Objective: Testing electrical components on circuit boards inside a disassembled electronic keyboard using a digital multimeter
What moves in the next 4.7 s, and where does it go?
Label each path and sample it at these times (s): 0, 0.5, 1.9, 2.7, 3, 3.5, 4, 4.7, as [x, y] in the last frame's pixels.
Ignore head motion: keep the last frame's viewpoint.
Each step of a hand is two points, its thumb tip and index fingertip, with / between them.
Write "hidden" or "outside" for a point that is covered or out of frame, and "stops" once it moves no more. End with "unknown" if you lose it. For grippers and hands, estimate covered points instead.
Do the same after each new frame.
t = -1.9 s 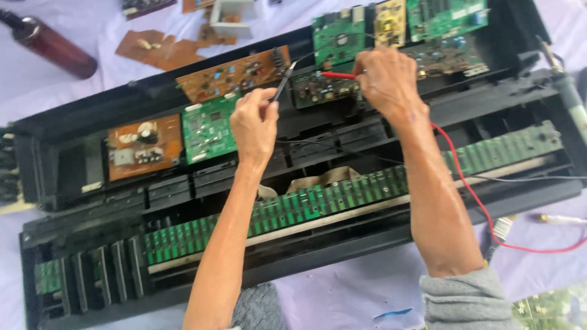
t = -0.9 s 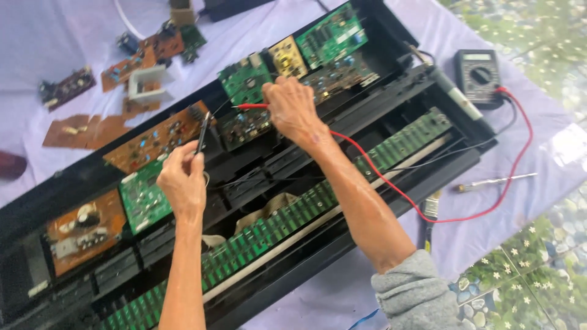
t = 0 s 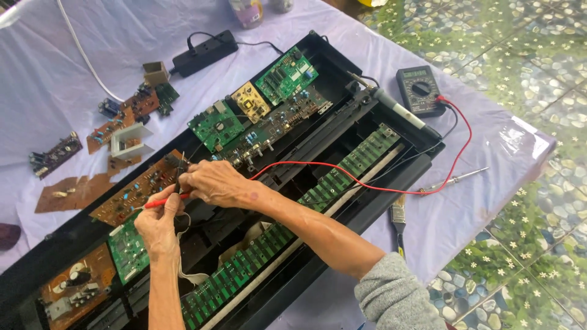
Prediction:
black digital multimeter: [420, 91] [420, 91] [363, 136] [367, 139] [363, 138] stops
right hand: [192, 194]/[191, 183] [404, 74]/[412, 62] [346, 158]/[357, 115] [375, 138]/[365, 135] [368, 135]/[360, 134] [364, 144]/[361, 136] [363, 140]/[360, 135] [379, 140]/[357, 135]

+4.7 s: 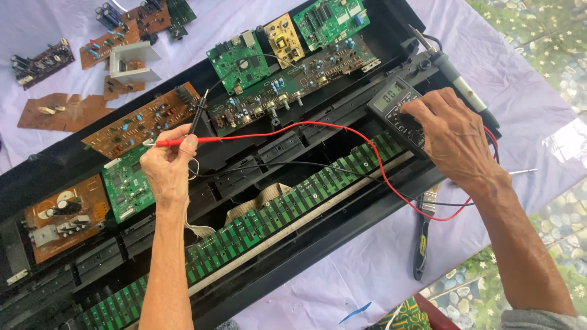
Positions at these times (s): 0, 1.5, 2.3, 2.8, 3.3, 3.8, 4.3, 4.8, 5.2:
red multimeter probe: [179, 142] [368, 143] [344, 157] [246, 166] [184, 177] [156, 176] [149, 156] [168, 143] [186, 142]
black multimeter probe: [196, 117] hidden [369, 145] [287, 148] [260, 107] [273, 59] [229, 50] [225, 89] [247, 95]
left hand: [195, 140]/[192, 130] [357, 141]/[360, 135] [343, 147]/[350, 137] [271, 156]/[273, 149] [201, 164]/[215, 161] [182, 170]/[163, 148] [151, 158]/[166, 147] [179, 156]/[165, 141] [200, 164]/[183, 139]
right hand: [429, 120]/[406, 110] [426, 119]/[408, 111] [417, 140]/[413, 126] [275, 162]/[270, 142] [263, 105]/[247, 103] [284, 52]/[279, 32] [253, 73]/[233, 57] [241, 98]/[238, 89] [262, 99]/[262, 95]

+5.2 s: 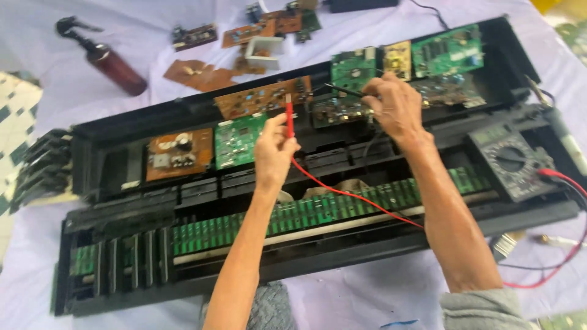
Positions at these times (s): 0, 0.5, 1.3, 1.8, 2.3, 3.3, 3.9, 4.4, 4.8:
red multimeter probe: [290, 119] [301, 114] [307, 125] [307, 124] [308, 124] stops
black multimeter probe: [351, 93] [363, 96] [359, 97] [357, 98] [355, 98] [355, 99] [354, 100] [377, 93] [399, 91]
left hand: [294, 142]/[288, 116] [299, 135]/[299, 115] [301, 143]/[303, 129] [301, 141]/[302, 127] [301, 142]/[303, 127] stops
right hand: [364, 99]/[366, 95] [375, 98]/[374, 93] [374, 98]/[372, 92] [372, 100]/[370, 95] [372, 99]/[370, 95] [370, 101]/[369, 97] [371, 102]/[368, 97] [391, 93]/[391, 90] [415, 91]/[414, 88]

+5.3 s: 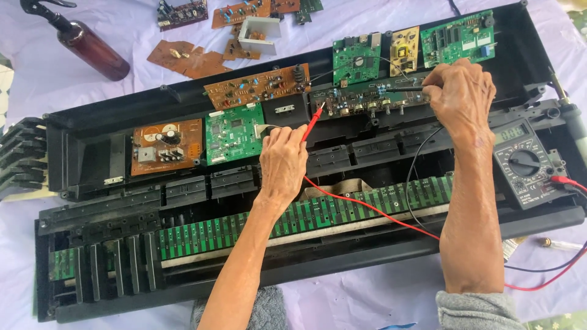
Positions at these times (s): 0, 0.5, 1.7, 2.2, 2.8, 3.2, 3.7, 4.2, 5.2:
right hand: [430, 88]/[427, 86] [430, 89]/[428, 84] [430, 92]/[425, 86] [429, 92]/[428, 87] [429, 91]/[426, 86] [427, 93]/[424, 87] [423, 97]/[422, 90] [423, 97]/[421, 90] [428, 92]/[428, 87]

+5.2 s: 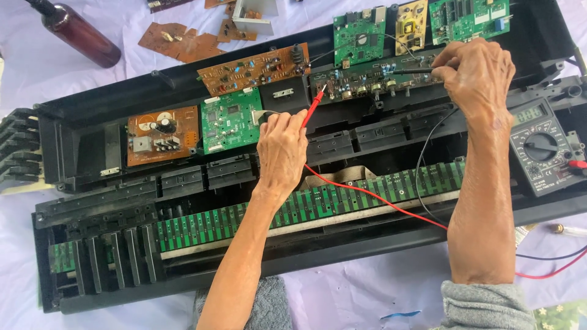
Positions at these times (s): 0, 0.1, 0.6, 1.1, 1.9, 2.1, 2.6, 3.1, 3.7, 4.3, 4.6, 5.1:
black multimeter probe: [418, 71] [418, 71] [412, 75] [421, 63] [411, 67] [400, 75] [383, 82] [375, 85] stops
right hand: [437, 69]/[438, 64] [436, 69]/[437, 64] [429, 75]/[430, 69] [440, 62]/[441, 59] [430, 69]/[431, 61] [417, 74]/[417, 69] [399, 79]/[397, 73] [392, 83]/[391, 77] stops

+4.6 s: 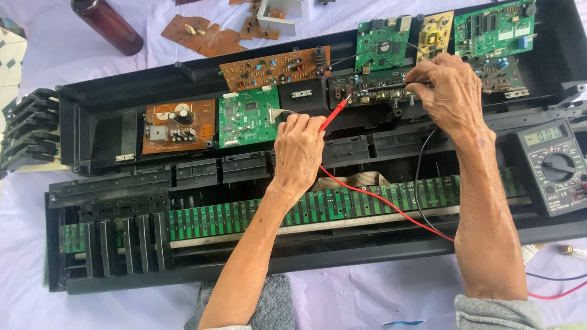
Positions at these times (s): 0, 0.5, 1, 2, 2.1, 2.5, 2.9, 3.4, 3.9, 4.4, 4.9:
black multimeter probe: [393, 86] [393, 87] [394, 87] [397, 85] [397, 86] [397, 85] [402, 82] [385, 88] [382, 85] [379, 88] [379, 89]
right hand: [410, 86]/[410, 81] [413, 87]/[412, 82] [413, 83]/[412, 81] [416, 83]/[415, 79] [415, 81]/[416, 80] [414, 82]/[415, 80] [419, 82]/[419, 78] [403, 86]/[404, 82] [399, 85]/[401, 80] stops

